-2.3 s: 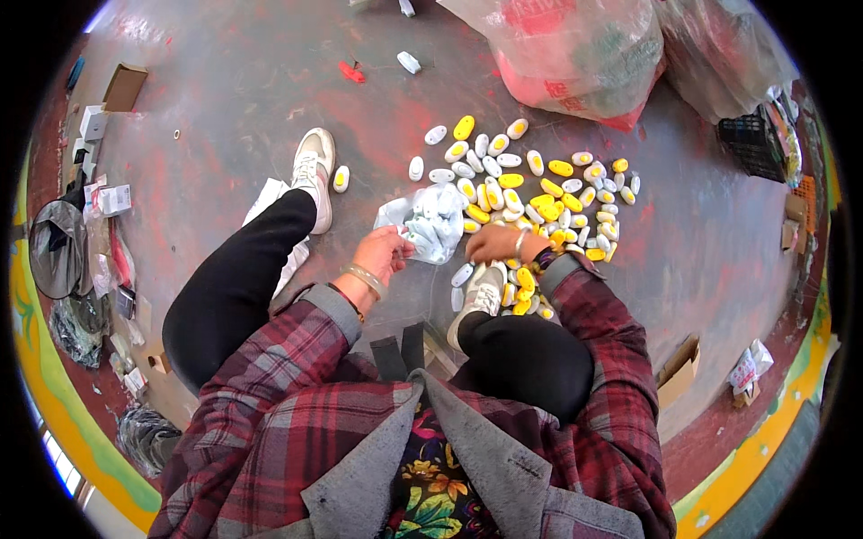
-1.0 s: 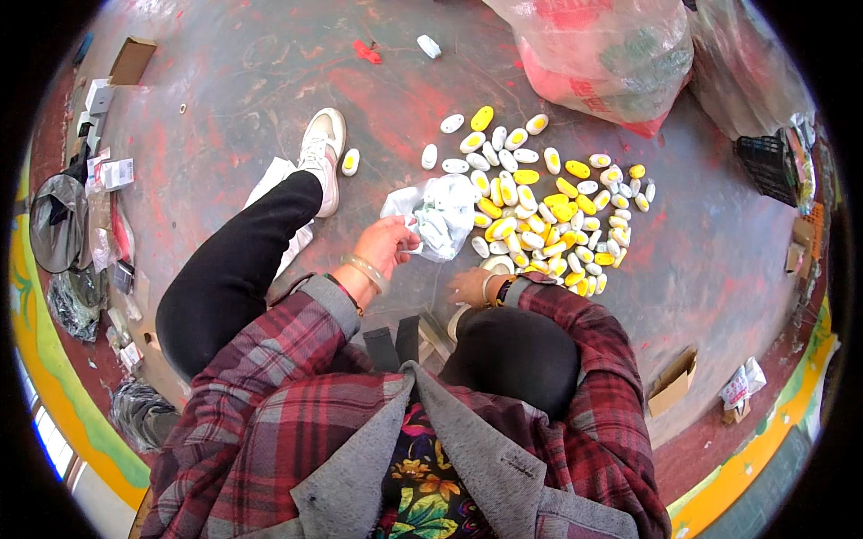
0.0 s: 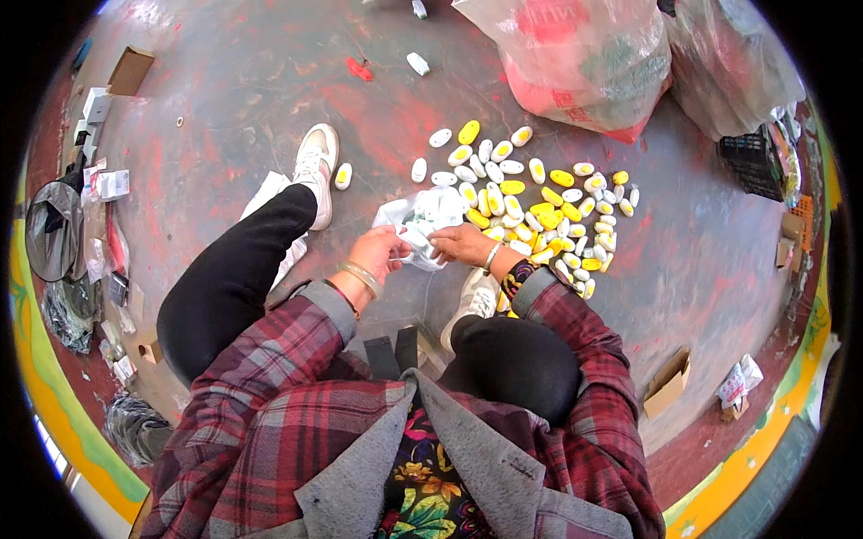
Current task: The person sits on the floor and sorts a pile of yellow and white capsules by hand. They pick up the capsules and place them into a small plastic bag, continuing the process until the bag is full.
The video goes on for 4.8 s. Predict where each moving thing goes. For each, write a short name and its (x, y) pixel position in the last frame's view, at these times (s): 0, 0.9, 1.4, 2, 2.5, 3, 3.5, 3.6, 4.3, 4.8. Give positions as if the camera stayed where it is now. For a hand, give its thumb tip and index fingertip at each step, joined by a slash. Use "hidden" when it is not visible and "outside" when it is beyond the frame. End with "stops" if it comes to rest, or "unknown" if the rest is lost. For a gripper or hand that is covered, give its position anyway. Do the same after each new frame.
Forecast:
small clear plastic bag of white items: (422, 222) (421, 225) (427, 242) (527, 241) (584, 297) (588, 309) (551, 248) (556, 233) (557, 217) (576, 205)
left hand: (400, 238)/(405, 232) (405, 240)/(409, 231) (444, 270)/(449, 250) (329, 230)/(346, 210) (337, 261)/(355, 243) (353, 64)/(377, 56) (395, 52)/(402, 42) (403, 46)/(411, 35) (407, 26)/(407, 21) (412, 65)/(422, 60)
right hand: (437, 246)/(435, 251) (448, 242)/(444, 247) (446, 260)/(449, 261) (598, 223)/(591, 229) (667, 269)/(650, 268) (656, 305)/(645, 290) (608, 276)/(595, 275) (605, 268)/(595, 268) (611, 261)/(598, 261) (621, 273)/(609, 265)

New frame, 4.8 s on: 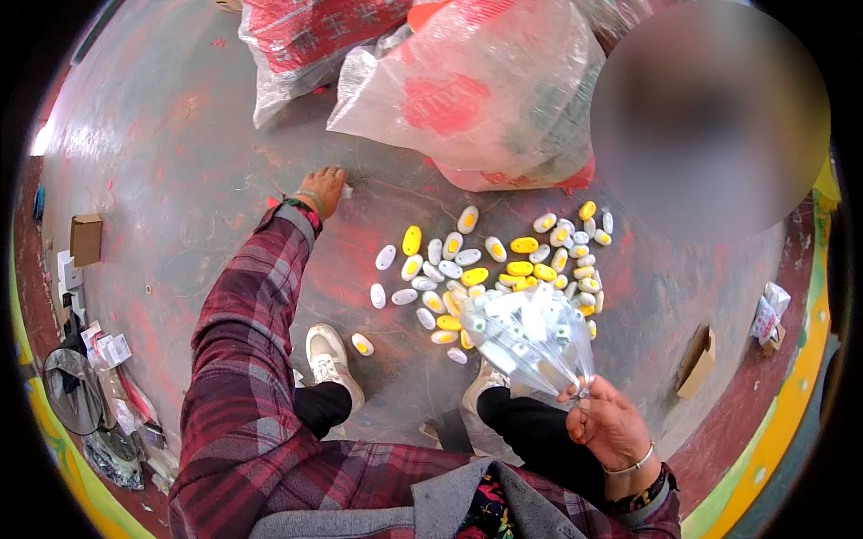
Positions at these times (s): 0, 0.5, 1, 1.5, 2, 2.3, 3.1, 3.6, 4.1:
small clear plastic bag of white items: (530, 337) (532, 385) (486, 442) (447, 478) (448, 452) (441, 439) (465, 415) (455, 418) (460, 407)
small white plastic piece: (347, 190) (356, 213) (448, 497) (438, 516) (423, 468) (424, 445) hidden hidden hidden
small white plastic piece: hidden hidden (418, 477) (420, 501) (405, 455) (407, 436) hidden hidden hidden
left hand: (333, 182)/(340, 171) (342, 219)/(344, 201) (433, 470)/(441, 452) (439, 496)/(446, 481) (426, 449)/(422, 441) (427, 433)/(423, 425) (460, 434)/(459, 427) (444, 429)/(444, 413) (436, 416)/(442, 403)
right hand: (586, 401)/(574, 392) (550, 442)/(538, 435) (487, 452)/(486, 444) (442, 463)/(443, 462) (443, 456)/(442, 451) (460, 435)/(459, 430) (489, 412)/(496, 400) (463, 415)/(470, 401) (441, 424)/(443, 409)

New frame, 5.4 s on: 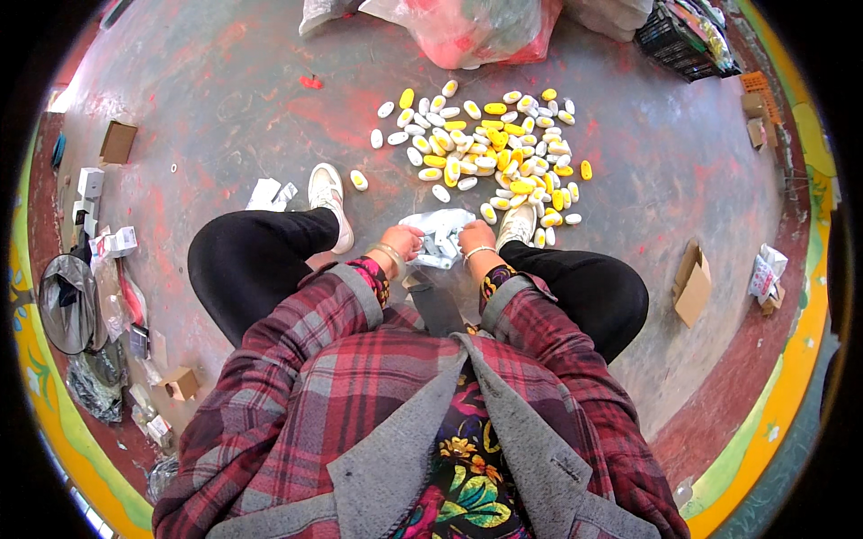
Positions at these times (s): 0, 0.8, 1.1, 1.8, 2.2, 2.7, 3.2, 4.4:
small clear plastic bag of white items: (437, 236) (448, 338) (446, 451) (453, 372) (464, 337) (444, 336) (466, 335) (441, 322)
left hand: (417, 245)/(421, 235) (284, 278)/(313, 254) (246, 401)/(298, 359) (492, 348)/(510, 315) (471, 300)/(474, 288) (432, 318)/(444, 309) (421, 374)/(474, 365) (429, 308)/(442, 263)
right hand: (459, 230)/(460, 231) (631, 298)/(588, 301) (671, 410)/(608, 388) (511, 350)/(485, 336) (497, 335)/(490, 261) (451, 312)/(430, 306) (427, 305)/(409, 288) (440, 319)/(428, 312)

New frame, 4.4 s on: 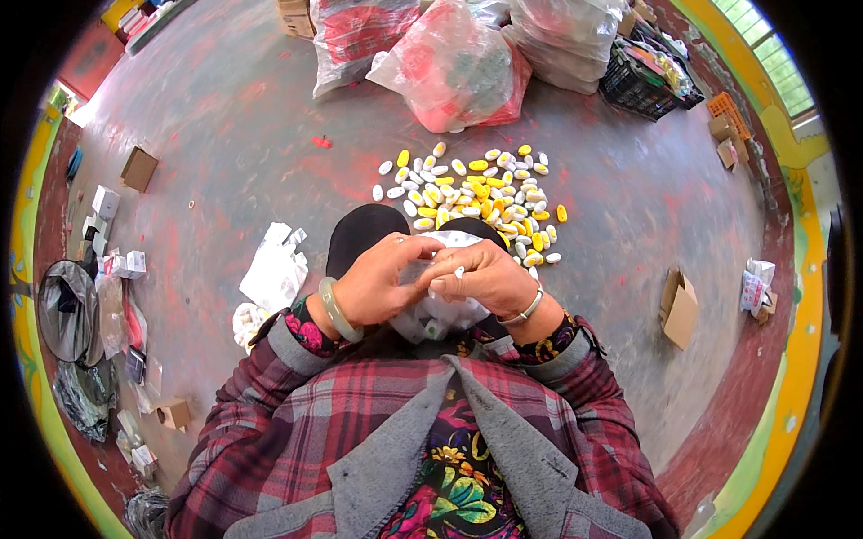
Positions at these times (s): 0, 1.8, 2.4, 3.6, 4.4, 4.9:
small clear plastic bag of white items: (438, 294) (435, 287) (428, 292) (427, 292) (422, 302) (430, 297)
left hand: (428, 287)/(439, 249) (405, 245)/(402, 244) (401, 243)/(403, 248) (408, 275)/(402, 271) (415, 285)/(420, 285) (410, 280)/(418, 263)
right hand: (437, 284)/(428, 283) (459, 294)/(470, 298) (438, 283)/(438, 300) (453, 287)/(460, 300) (432, 265)/(428, 255) (424, 283)/(422, 284)

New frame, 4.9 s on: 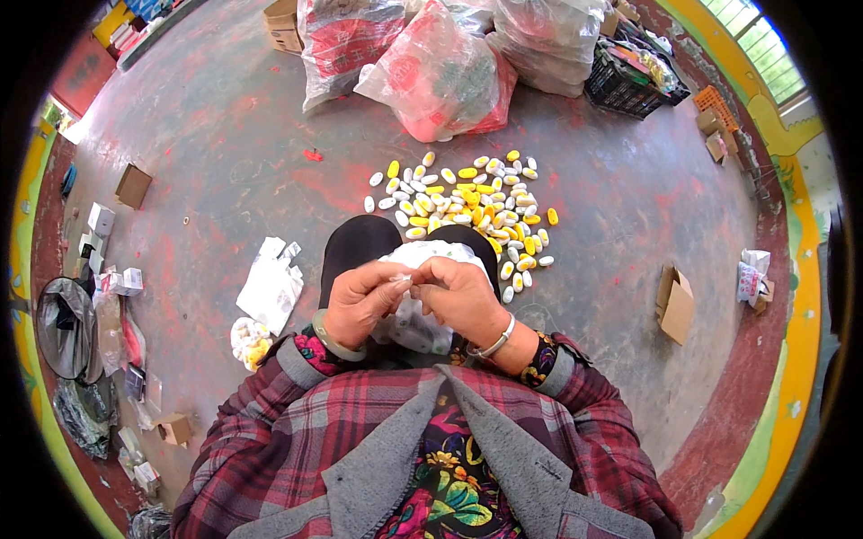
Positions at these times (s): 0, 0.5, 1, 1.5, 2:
left hand: (401, 287)/(409, 270) (412, 303)/(420, 283) (388, 252)/(399, 234) (402, 298)/(416, 284) (411, 291)/(414, 284)

